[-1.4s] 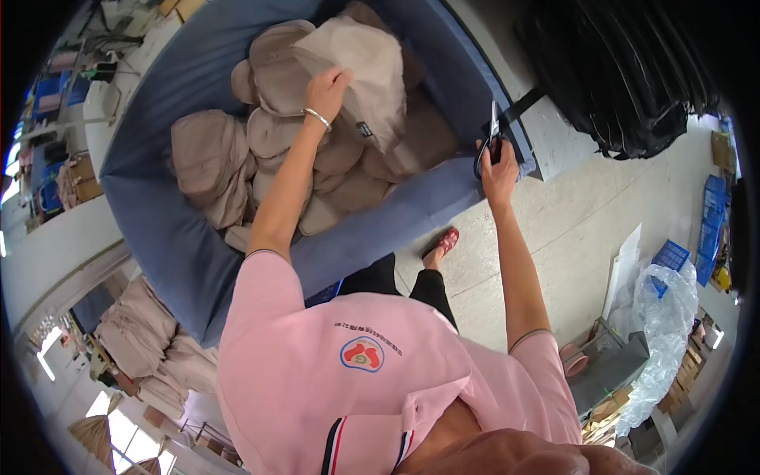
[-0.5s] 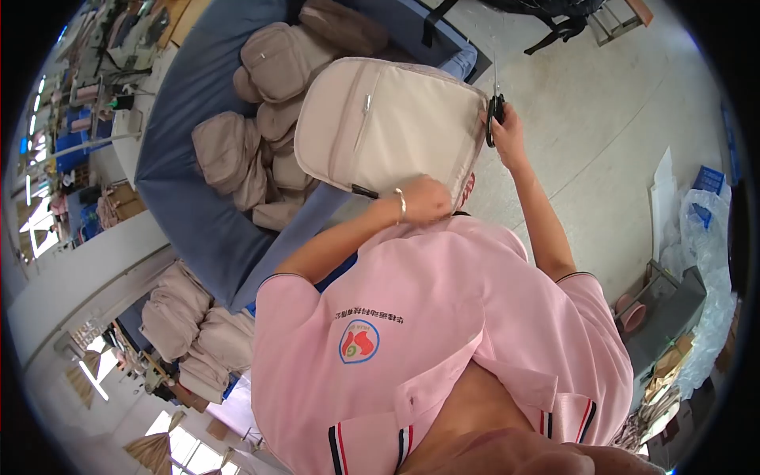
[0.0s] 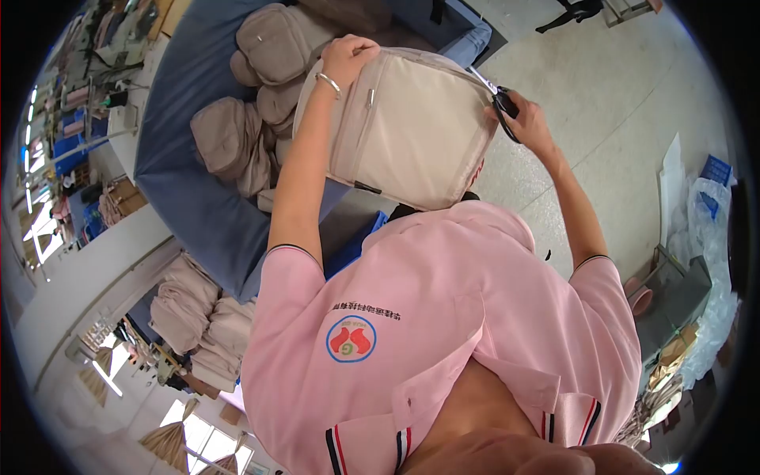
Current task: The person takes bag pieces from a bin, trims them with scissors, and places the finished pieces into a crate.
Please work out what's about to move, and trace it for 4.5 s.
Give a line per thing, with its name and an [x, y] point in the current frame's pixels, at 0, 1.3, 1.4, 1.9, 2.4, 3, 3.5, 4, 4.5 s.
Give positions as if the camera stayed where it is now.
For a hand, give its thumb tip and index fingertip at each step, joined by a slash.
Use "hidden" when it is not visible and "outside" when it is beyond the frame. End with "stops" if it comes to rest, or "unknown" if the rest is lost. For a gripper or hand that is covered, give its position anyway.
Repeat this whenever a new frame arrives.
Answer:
black-handled scissors: [499, 97] [461, 72] [461, 72] [446, 64] [446, 61] [478, 126] [437, 109] [366, 82] [429, 116]
beige fabric backpack: [401, 128] [398, 120] [396, 121] [392, 120] [381, 122] [334, 175] [333, 171] [325, 159] [336, 150]
left hand: [376, 50]/[373, 46] [377, 47]/[376, 46] [378, 47]/[376, 47] [336, 63]/[327, 57] [390, 186]/[389, 182] [300, 188]/[297, 183] [344, 111]/[345, 115] [313, 94]/[315, 83] [316, 89]/[316, 88]
right hand: [489, 112]/[505, 103] [460, 85]/[478, 70] [459, 84]/[477, 67] [441, 75]/[463, 61] [445, 73]/[457, 67] [462, 123]/[461, 123] [425, 120]/[423, 113] [362, 101]/[370, 93] [421, 133]/[441, 109]

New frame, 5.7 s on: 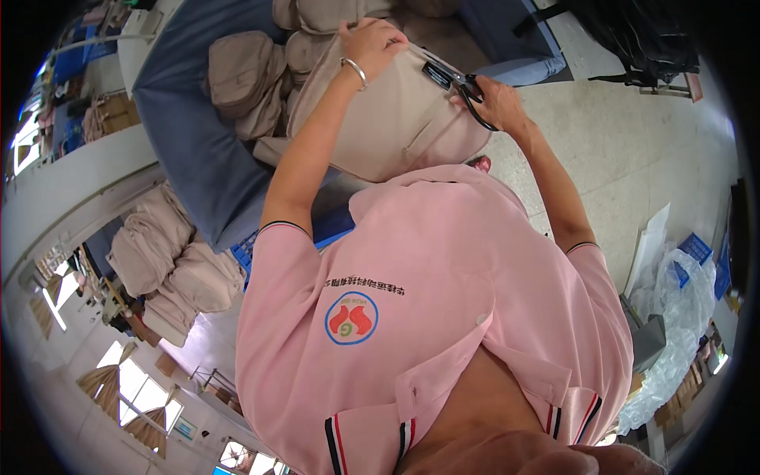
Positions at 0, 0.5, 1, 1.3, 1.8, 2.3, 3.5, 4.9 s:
black-handled scissors: [463, 84] [482, 88] [517, 105] [553, 130] [564, 155] [533, 126] [533, 127] [529, 118]
beige fabric backpack: [386, 113] [386, 100] [386, 85] [388, 38] [468, 93] [457, 92] [455, 92] [455, 100]
left hand: [403, 47]/[400, 46] [326, 34]/[326, 34] [340, 37]/[349, 31] [254, 18]/outside [502, 171]/[521, 151] [493, 174]/[517, 158] [498, 174]/[512, 168] [407, 139]/[394, 131]
right hand: [454, 100]/[481, 94] [468, 92]/[484, 98] [505, 106]/[506, 121] [544, 124]/[536, 137] [549, 154]/[555, 164] [519, 134]/[544, 139] [516, 130]/[542, 142] [512, 123]/[536, 129]

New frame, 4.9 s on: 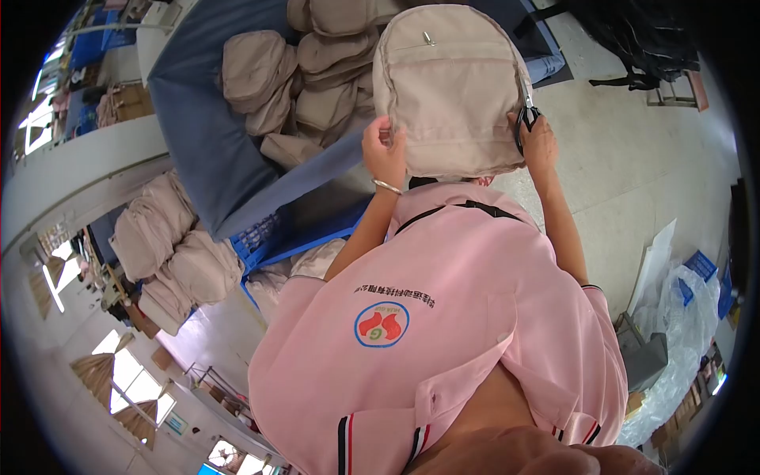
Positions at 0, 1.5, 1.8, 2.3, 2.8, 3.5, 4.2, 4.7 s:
black-handled scissors: [527, 113] [477, 81] [490, 100] [466, 98] [458, 101] [440, 94] [443, 89] [440, 82]
beige fabric backpack: [451, 93] [410, 128] [404, 123] [396, 122] [386, 114] [362, 113] [368, 115] [371, 104]
left hand: [402, 128]/[390, 119] [429, 69]/[423, 68] [419, 67]/[412, 65] [408, 60]/[401, 58] [400, 57]/[394, 57] [392, 59]/[393, 60] [394, 56]/[393, 59] [308, 102]/[272, 101]
right hand: [510, 117]/[535, 126] [456, 92]/[465, 87] [472, 109]/[490, 104] [455, 115]/[481, 102] [450, 114]/[474, 107] [429, 106]/[455, 100] [432, 104]/[459, 98] [430, 92]/[458, 88]

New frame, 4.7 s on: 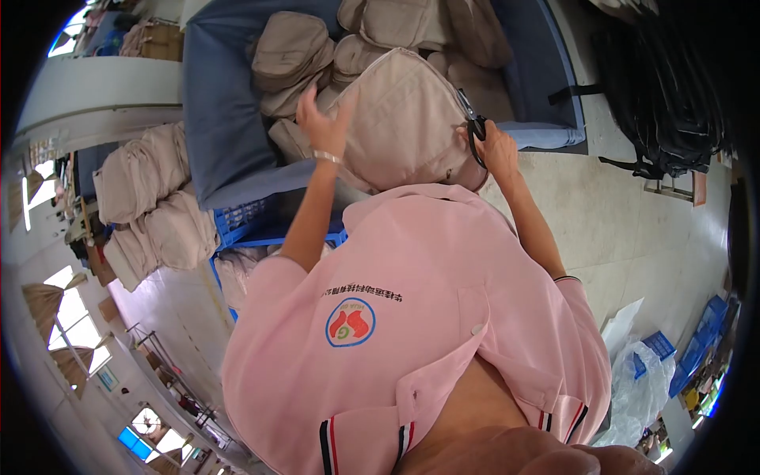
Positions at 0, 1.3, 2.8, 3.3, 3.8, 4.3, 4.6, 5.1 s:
black-handled scissors: [474, 125] [497, 117] [490, 155] [508, 131] [534, 95] [533, 99] [533, 100] [547, 99]
beige fabric backpack: [406, 125] [413, 153] [288, 341] [298, 279] [304, 222] hidden hidden hidden
beige fabric backpack: [479, 30] [479, 30] [479, 30] [479, 30] [479, 30] [479, 30] [478, 26] [474, 8]
left hand: [349, 102]/[315, 89] [375, 178]/[372, 167] [282, 382]/[283, 367] [304, 289]/[307, 295] [317, 88]/[320, 97] [473, 33]/[469, 42] [473, 32]/[469, 37] outside/[449, 3]
right hand: [462, 131]/[487, 135] [483, 123]/[496, 129] [479, 157]/[483, 161] [499, 139]/[511, 138] [526, 100]/[539, 101] [522, 100]/[540, 105] [522, 103]/[541, 104] [534, 96]/[551, 105]

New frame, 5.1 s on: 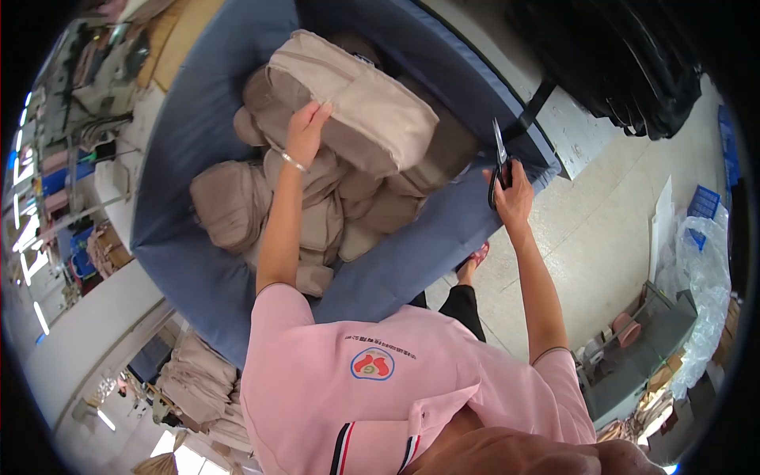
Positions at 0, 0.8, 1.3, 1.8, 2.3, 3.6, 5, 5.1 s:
black-handled scissors: [501, 162] [568, 328] [559, 322] [570, 320] [559, 283] [550, 292] [557, 286] [572, 290]
beige fabric backpack: [354, 104] [538, 340] [546, 325] [538, 336] [512, 266] [507, 263] [517, 304] [517, 343]
left hand: [328, 106]/[325, 119] [514, 342]/[494, 358] [530, 353]/[505, 368] [533, 373]/[504, 381] [562, 263]/[550, 259] [441, 232]/[435, 225] [450, 312]/[447, 304] [457, 340]/[457, 335]
right hand: [485, 171]/[508, 163] [555, 339]/[563, 319] [547, 337]/[560, 315] [564, 322]/[566, 305] [545, 291]/[551, 285] [539, 300]/[548, 295] [554, 284]/[543, 285] [565, 288]/[559, 285]

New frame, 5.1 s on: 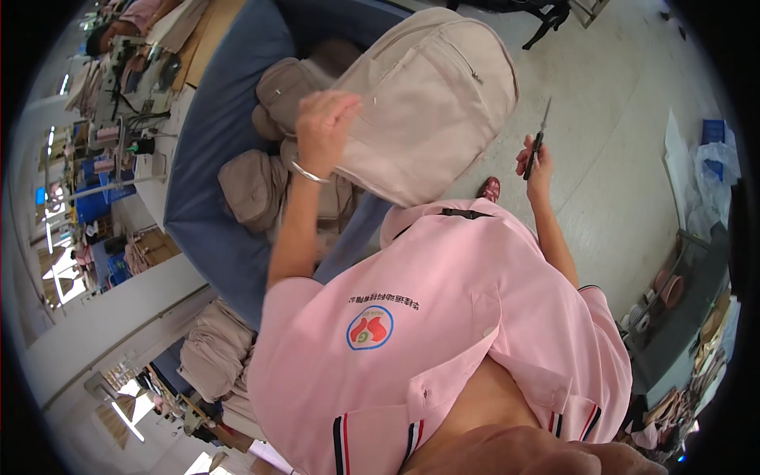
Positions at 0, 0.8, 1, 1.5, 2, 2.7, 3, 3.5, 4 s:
black-handled scissors: [538, 142] [505, 132] [499, 126] [484, 120] [494, 119] [475, 142] [469, 150] [517, 137] [536, 144]
left hand: [359, 107]/[357, 101] [372, 75]/[377, 74] [378, 79]/[380, 75] [380, 74]/[384, 71] [400, 72]/[402, 71] [379, 49]/[380, 46] [356, 35]/[367, 41] [334, 30]/[338, 53] [480, 154]/[475, 153]
right hand: [527, 140]/[524, 143] [493, 161]/[518, 132] [493, 156]/[518, 124] [482, 146]/[504, 124] [487, 147]/[513, 119] [475, 159]/[482, 142] [470, 174]/[485, 157] [513, 163]/[522, 151] [527, 146]/[520, 156]

